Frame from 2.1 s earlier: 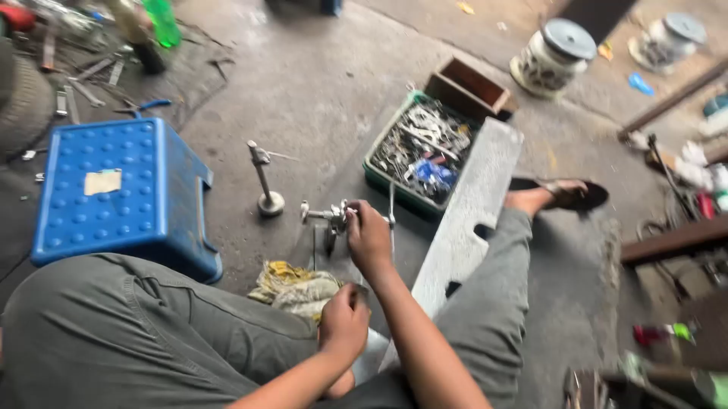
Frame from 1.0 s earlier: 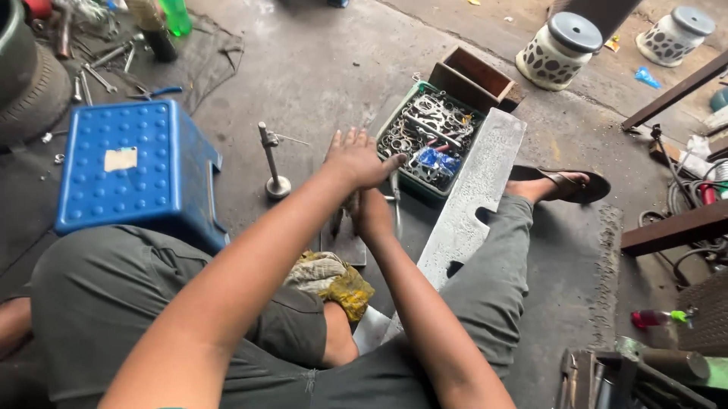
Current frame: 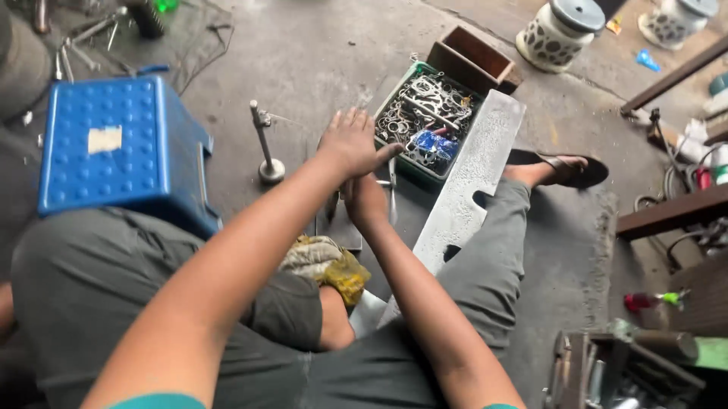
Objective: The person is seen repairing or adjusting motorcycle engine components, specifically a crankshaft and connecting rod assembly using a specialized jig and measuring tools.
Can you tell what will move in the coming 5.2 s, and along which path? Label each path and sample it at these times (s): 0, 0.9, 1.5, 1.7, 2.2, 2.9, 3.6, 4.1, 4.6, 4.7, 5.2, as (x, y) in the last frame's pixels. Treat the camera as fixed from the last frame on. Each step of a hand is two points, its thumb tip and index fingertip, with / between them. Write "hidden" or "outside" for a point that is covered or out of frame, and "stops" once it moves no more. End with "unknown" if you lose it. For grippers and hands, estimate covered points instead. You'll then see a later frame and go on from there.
steel rod with ring collar: (306, 166) (306, 166) (304, 198) (302, 176) (299, 184) (307, 190) (307, 190) (307, 190) (313, 171) stops
left hand: (400, 152)/(367, 118) (399, 149)/(369, 118) (362, 116)/(350, 121) (219, 165)/(237, 162) (263, 177)/(297, 186) (212, 149)/(225, 140) (26, 74)/(51, 59) (106, 86)/(167, 100) (316, 150)/(317, 127) (323, 143)/(325, 126) (353, 159)/(344, 147)
right hand: (349, 177)/(353, 177) (344, 185)/(346, 183) (345, 174)/(346, 168) (345, 165)/(347, 163) (345, 171)/(347, 168) (359, 171)/(358, 165) unknown

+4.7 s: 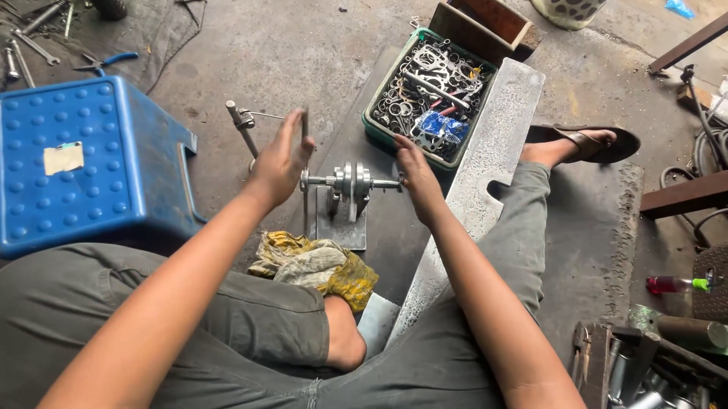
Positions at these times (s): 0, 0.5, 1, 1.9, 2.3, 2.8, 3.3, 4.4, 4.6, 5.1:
left hand: (314, 147)/(316, 121) (350, 152)/(340, 136) (278, 158)/(320, 195) (281, 157)/(297, 174) (246, 157)/(259, 171) (188, 140)/(229, 152) (209, 153)/(244, 166) (298, 228)/(308, 224) (334, 248)/(341, 247) (324, 234)/(337, 233)
right hand: (413, 146)/(402, 135) (383, 253)/(384, 248) (398, 255)/(393, 252) (415, 188)/(405, 187) (590, 199)/(558, 180) (529, 173)/(502, 166) (417, 214)/(401, 213) (350, 163)/(345, 165) (350, 171)/(344, 168) (355, 158)/(355, 157)

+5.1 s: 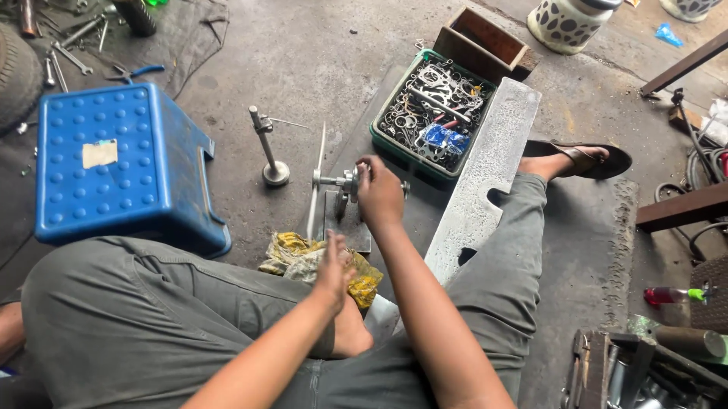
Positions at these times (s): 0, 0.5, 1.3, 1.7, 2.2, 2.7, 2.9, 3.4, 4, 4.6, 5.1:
steel crankshaft with connecting rod: (353, 182) (352, 185) (335, 187) (335, 180) (356, 180) (358, 184) (360, 188) (348, 193) (352, 185) (354, 189) (356, 184)
left hand: (331, 239)/(344, 239) (332, 241)/(347, 246) (308, 190)/(297, 172) (327, 165)/(309, 137) outside (227, 162)/(227, 152) (222, 183)/(238, 185) (284, 178)/(308, 173) (313, 191)/(312, 174) (243, 190)/(258, 190) (250, 189)/(267, 188)
right hand: (361, 165)/(361, 165) (359, 167)/(360, 170) (328, 191)/(344, 164) (339, 166)/(343, 169) (338, 250)/(345, 235) (361, 219)/(349, 220) (366, 206)/(345, 210) (353, 194)/(355, 186) (361, 179)/(363, 174) stops

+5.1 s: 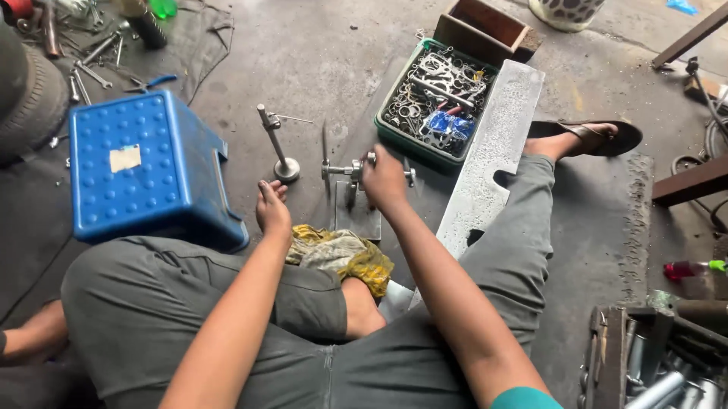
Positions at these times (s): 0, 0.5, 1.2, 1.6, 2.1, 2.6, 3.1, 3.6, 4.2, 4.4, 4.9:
steel crankshaft with connecting rod: (359, 172) (350, 165) (355, 168) (359, 182) (350, 171) (349, 164) (365, 164) stops
steel rod with ring collar: (411, 175) (405, 168) (408, 169) (410, 172) (406, 171) (411, 171) (411, 171) (414, 174) (418, 158) (418, 167) (415, 160)
left hand: (260, 186)/(277, 184) (281, 177)/(294, 175) (277, 157)/(267, 126) (273, 164)/(272, 140) (276, 150)/(290, 145) (310, 138)/(332, 134) (254, 108)/(266, 126) (408, 158)/(396, 134) (401, 143)/(387, 148) (402, 140)/(387, 146) (400, 147)/(385, 151)
right hand: (365, 166)/(370, 161) (359, 159)/(358, 162) (363, 156)/(364, 158) (363, 157)/(362, 159) (351, 145)/(356, 130) (353, 150)/(352, 145) (377, 261)/(381, 256) (423, 177)/(405, 190) (410, 184)/(421, 178) (414, 213)/(419, 210) (420, 147)/(421, 141)

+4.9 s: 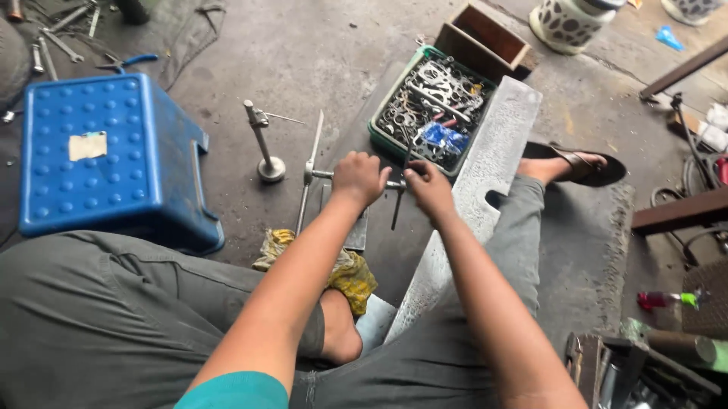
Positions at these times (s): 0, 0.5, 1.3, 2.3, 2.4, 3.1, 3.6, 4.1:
steel rod with ring collar: (308, 172) (308, 172) (308, 172) (308, 172) (308, 172) (317, 183) (325, 183) (336, 183)
steel rod with ring collar: (403, 185) (399, 190) (406, 190) (413, 206) (415, 201) (412, 198) (420, 198) (429, 197)
left hand: (389, 170)/(372, 171) (389, 166)/(372, 173) (389, 158)/(377, 164) (441, 189)/(417, 175) (430, 180)/(407, 176) (333, 233)/(339, 237) (342, 247)/(342, 249) (344, 251)/(344, 251)
right hand: (409, 172)/(411, 165) (415, 203)/(420, 192) (345, 252)/(354, 241) (339, 219)/(345, 207) (333, 219)/(340, 207) (354, 187)/(352, 184) (364, 180)/(359, 175) (367, 170)/(367, 166)

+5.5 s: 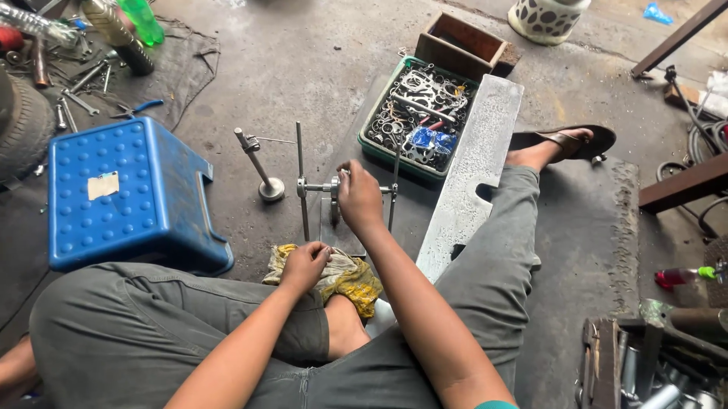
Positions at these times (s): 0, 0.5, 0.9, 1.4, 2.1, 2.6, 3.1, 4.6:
steel crankshaft with connecting rod: (339, 187) (340, 182) (341, 186) (338, 186) (334, 191) (338, 193) (337, 183) (317, 168)
steel rod with ring collar: (301, 186) (300, 184) (304, 192) (305, 187) (205, 331) (205, 331) (205, 331) hidden
left hand: (328, 248)/(329, 251) (328, 246)/(327, 249) (326, 248)/(328, 251) (325, 247)/(327, 249) outside/(461, 386) outside/(483, 402) (301, 7)/(295, 14) (219, 221)/(225, 208)
right hand: (342, 174)/(344, 172) (343, 172)/(344, 170) (343, 167)/(345, 165) (341, 175)/(341, 172) (336, 178)/(336, 178) (337, 171)/(339, 171) (342, 172)/(342, 171) (327, 159)/(326, 155)

